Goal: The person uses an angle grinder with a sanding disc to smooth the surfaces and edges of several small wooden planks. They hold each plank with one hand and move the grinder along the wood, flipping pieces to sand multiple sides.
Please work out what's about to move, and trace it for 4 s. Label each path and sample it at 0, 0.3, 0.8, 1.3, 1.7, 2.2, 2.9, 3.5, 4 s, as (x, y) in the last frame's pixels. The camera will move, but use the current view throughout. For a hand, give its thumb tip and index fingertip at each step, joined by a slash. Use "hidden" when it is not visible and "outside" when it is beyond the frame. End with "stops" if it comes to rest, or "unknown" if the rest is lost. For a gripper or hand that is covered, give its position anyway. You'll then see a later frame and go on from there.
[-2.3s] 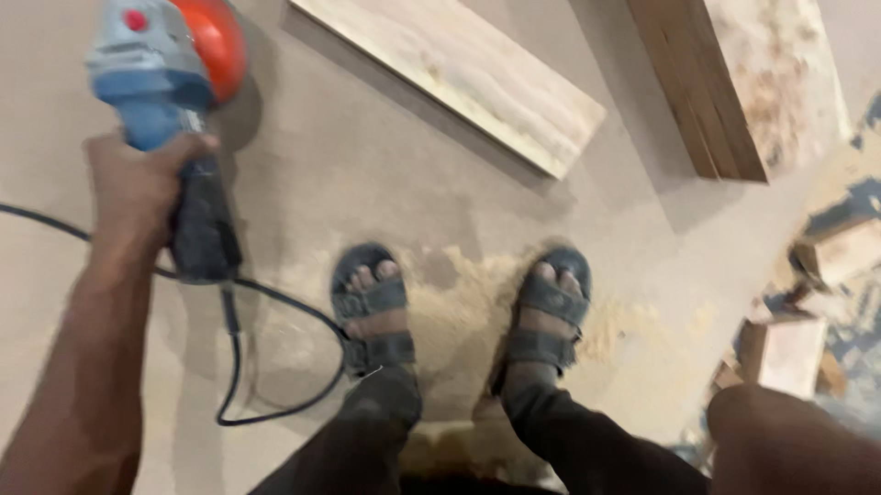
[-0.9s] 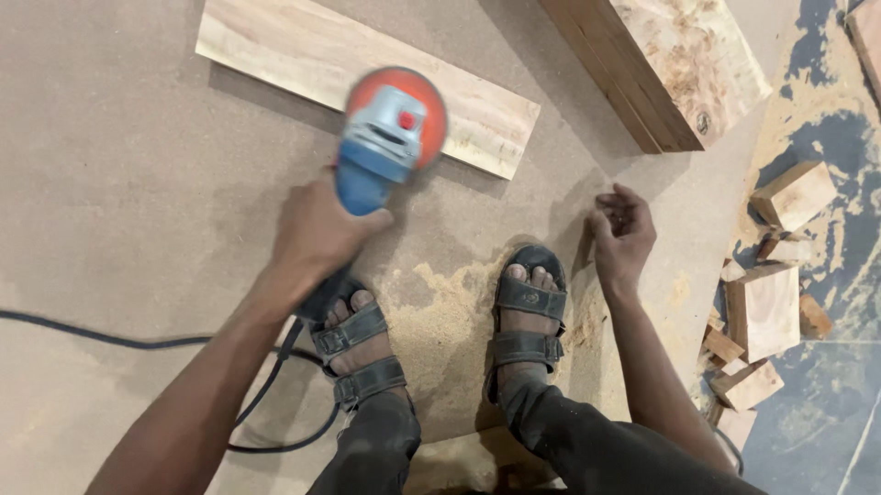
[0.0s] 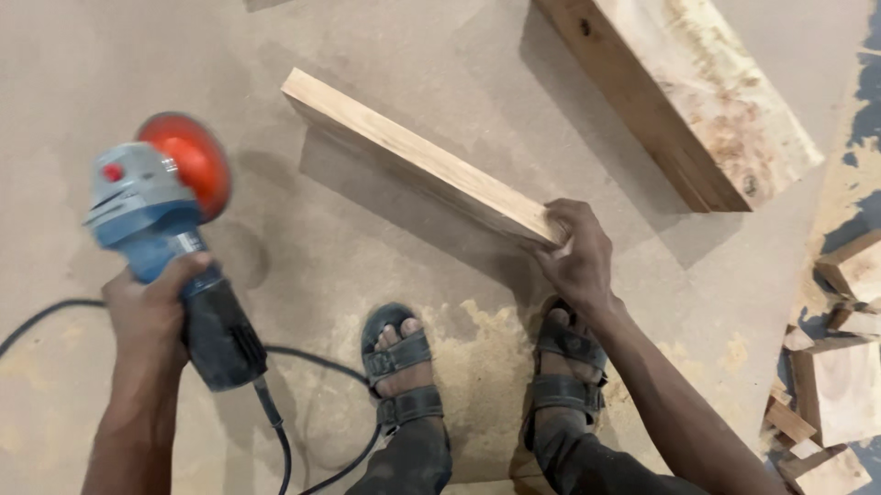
blue angle grinder with orange sanding disc: (165, 245) (221, 230) (327, 239) (299, 227) (166, 193) (325, 252) (429, 308) (113, 166) (210, 232)
pale wooden plank with dark streak: (424, 168) (421, 172) (420, 179) (408, 171) (391, 162) (377, 161) (365, 163) (376, 161) (417, 157)
left hand: (200, 255)/(193, 247) (249, 248)/(234, 246) (354, 267)/(332, 251) (326, 250)/(307, 245) (198, 204)/(188, 201) (350, 285)/(326, 271) (442, 340)/(409, 300) (148, 181)/(140, 186) (236, 242)/(223, 247)
right hand: (525, 242)/(555, 206) (523, 245)/(540, 217) (521, 241)/(538, 224) (527, 241)/(535, 219) (513, 243)/(527, 223) (513, 242)/(520, 220) (512, 238)/(516, 220) (496, 242)/(502, 195) (535, 213)/(550, 141)

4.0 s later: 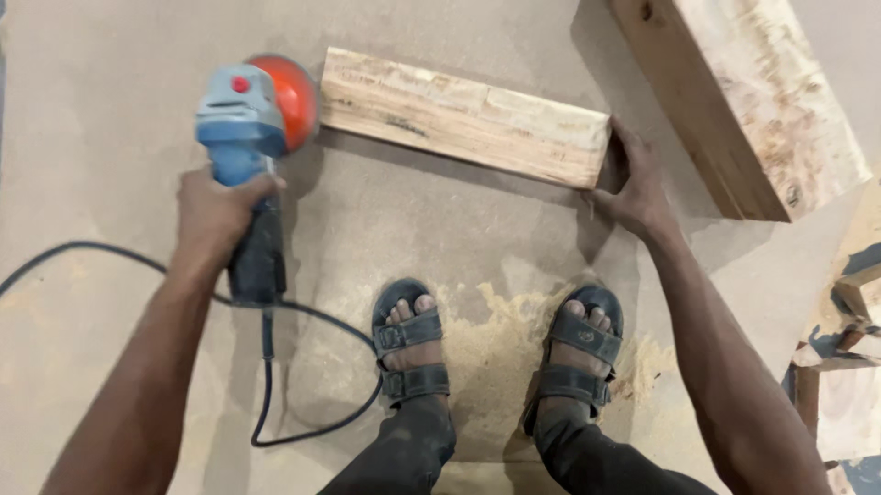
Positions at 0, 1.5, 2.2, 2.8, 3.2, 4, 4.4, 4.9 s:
blue angle grinder with orange sanding disc: (245, 165) (391, 178) (395, 211) (240, 153) (353, 135) (383, 200) (490, 238) (489, 244)
pale wooden plank with dark streak: (465, 118) (465, 142) (466, 134) (459, 127) stops
left hand: (271, 180)/(256, 183) (405, 203)/(382, 201) (410, 230)/(385, 218) (278, 165)/(264, 175) (374, 155)/(354, 155) (415, 227)/(387, 203) (501, 264)/(473, 231) (498, 272)/(470, 230)
right hand: (580, 195)/(612, 121) (576, 234)/(607, 161) (553, 242)/(573, 181) (558, 263)/(587, 211) (572, 255)/(578, 218) (637, 264)/(651, 243) (645, 263)/(657, 246) (653, 264)/(663, 249)

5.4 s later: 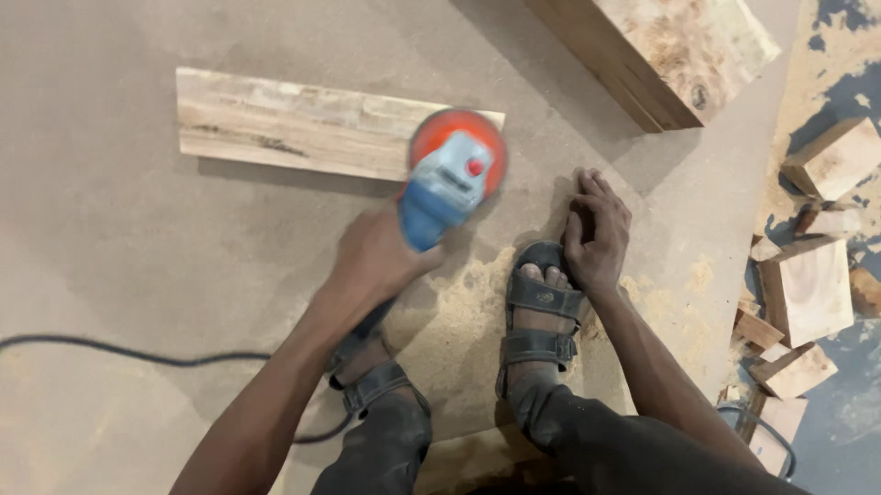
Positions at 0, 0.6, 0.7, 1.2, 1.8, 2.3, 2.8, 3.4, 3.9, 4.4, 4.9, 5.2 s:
blue angle grinder with orange sanding disc: (427, 223) (191, 193) (204, 192) (429, 215) (21, 258) (68, 317) (102, 261) (399, 281) (368, 278) (259, 253) (144, 253) (252, 252)
pale wooden plank with dark streak: (339, 132) (339, 132) (339, 132) (339, 132) (339, 137) (339, 152) (344, 153) (340, 156) (325, 157) (350, 148) (341, 144) (351, 136)
left hand: (436, 255)/(407, 227) (238, 203)/(228, 205) (247, 205)/(236, 209) (438, 240)/(409, 229) (62, 255)/(57, 249) (108, 325)/(97, 322) (142, 273)/(133, 275) (424, 311)/(387, 282) (406, 305)/(373, 280) (293, 273)/(278, 270) (186, 267)/(167, 264) (277, 284)/(245, 256)
right hand: (577, 216)/(579, 201) (577, 218)/(578, 204) (571, 217)/(571, 203) (575, 206)/(573, 194) (463, 212)/(459, 98) (471, 166)/(445, 137) (489, 189)/(505, 160) (496, 190)/(505, 167) (492, 192)/(496, 167) (489, 184)/(503, 162) stops

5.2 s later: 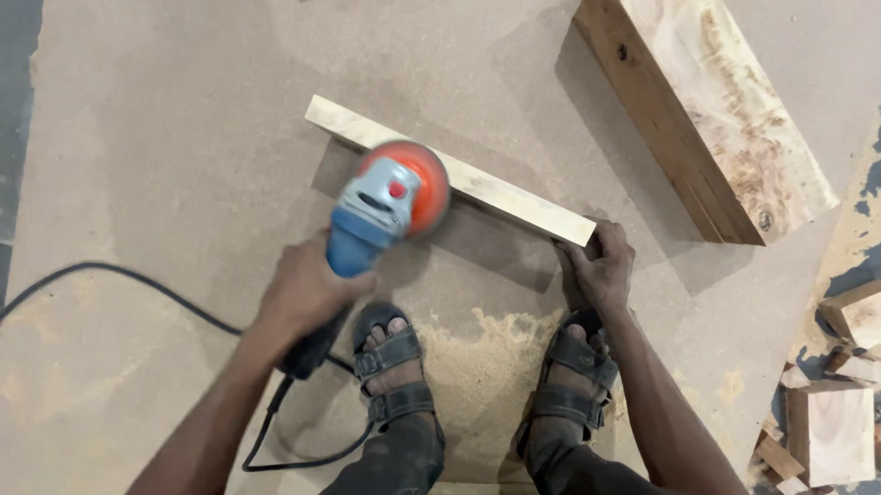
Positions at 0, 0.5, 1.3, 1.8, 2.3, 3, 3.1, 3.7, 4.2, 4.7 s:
blue angle grinder with orange sanding disc: (354, 249) (195, 158) outside (75, 33) (84, 35) (32, 25) (35, 25) (50, 53) (348, 251) (699, 264)
pale wooden plank with dark streak: (453, 175) (577, 131) (820, 99) (755, 284) (723, 267) (795, 236) (798, 236) outside (817, 255) (805, 274)
left hand: (369, 281)/(343, 252) (214, 168)/(210, 164) outside outside (69, 41)/outside (43, 63)/outside (52, 63)/outside (98, 100)/(88, 52) (394, 324)/(340, 259) (685, 396)/(599, 317)
right hand: (564, 244)/(582, 223) (701, 180)/(742, 135) outside (770, 278)/(859, 246) (657, 237)/(733, 171) (700, 274)/(866, 167) (703, 278)/(848, 171) (828, 371)/outside (719, 318)/(833, 181) (719, 336)/(855, 161)

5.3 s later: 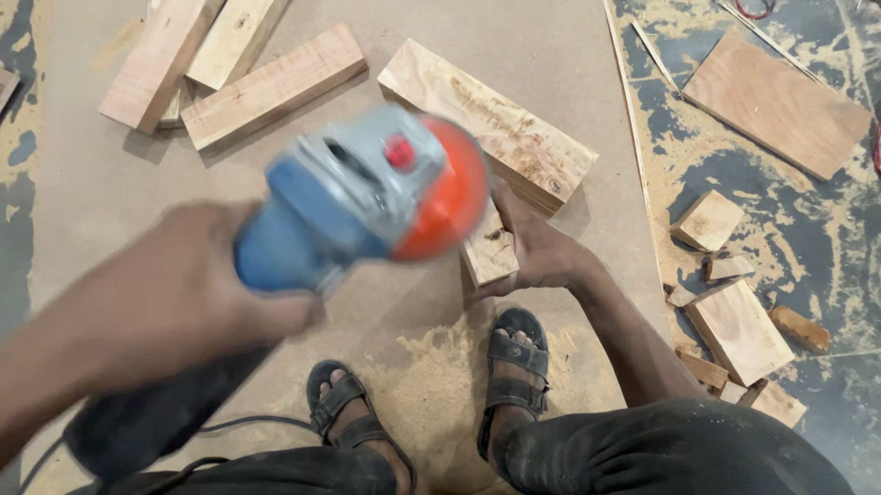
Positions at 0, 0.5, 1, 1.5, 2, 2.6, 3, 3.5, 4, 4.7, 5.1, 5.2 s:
blue angle grinder with orange sanding disc: (289, 250) (256, 190) (288, 237) (307, 274) (347, 321) (342, 331) (86, 161) outside outside outside (64, 269) (102, 268)
pale wooden plank with dark streak: (486, 250) (485, 225) (494, 232) (510, 236) (472, 168) (473, 172) (500, 202) (426, 216) (424, 226) (358, 199) (378, 184) (380, 196)
left hand: (311, 328)/(288, 290) (285, 255)/(255, 224) (306, 312)/(286, 284) (307, 333)/(287, 296) (320, 376)/(301, 329) (326, 391)/(308, 340) (118, 178)/(119, 172) outside outside (37, 262)/(29, 245) (108, 290)/(94, 282) (138, 301)/(118, 299)
right hand: (479, 302)/(464, 174) (485, 296)/(487, 166) (486, 292)/(490, 162) (487, 289)/(484, 160) (488, 276)/(472, 188) (486, 276)/(480, 166) (469, 287)/(488, 234) (517, 264)/(523, 242) (508, 237)/(527, 205) (376, 201)/(382, 142) (387, 212)/(390, 174) (387, 216)/(392, 180)

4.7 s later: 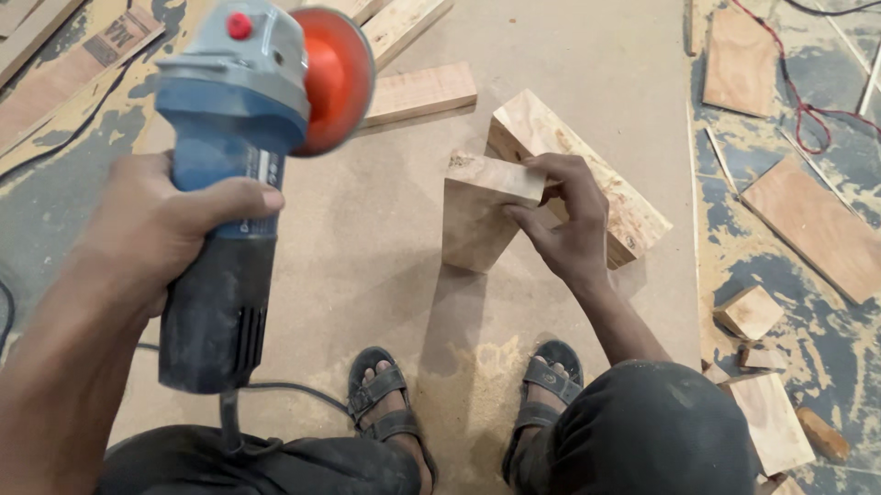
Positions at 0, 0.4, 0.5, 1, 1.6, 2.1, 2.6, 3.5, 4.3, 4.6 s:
blue angle grinder with orange sanding disc: (231, 179) (278, 211) (300, 218) (351, 219) (347, 218) (323, 196) (401, 243) (283, 284) (364, 273) (372, 284)
left hand: (265, 201)/(244, 187) (313, 236)/(285, 229) (328, 251)/(296, 247) (382, 257)/(344, 248) (384, 254)/(351, 248) (367, 238)/(335, 237) (413, 292)/(382, 276) (297, 293)/(317, 295) (382, 283)/(393, 291) (394, 294)/(398, 297)
right hand: (501, 214)/(523, 164) (487, 227)/(496, 195) (486, 231)/(496, 201) (486, 223)/(495, 186) (490, 226)/(498, 189) (488, 226)/(498, 188) (481, 225)/(494, 188) (488, 216)/(483, 187) stops

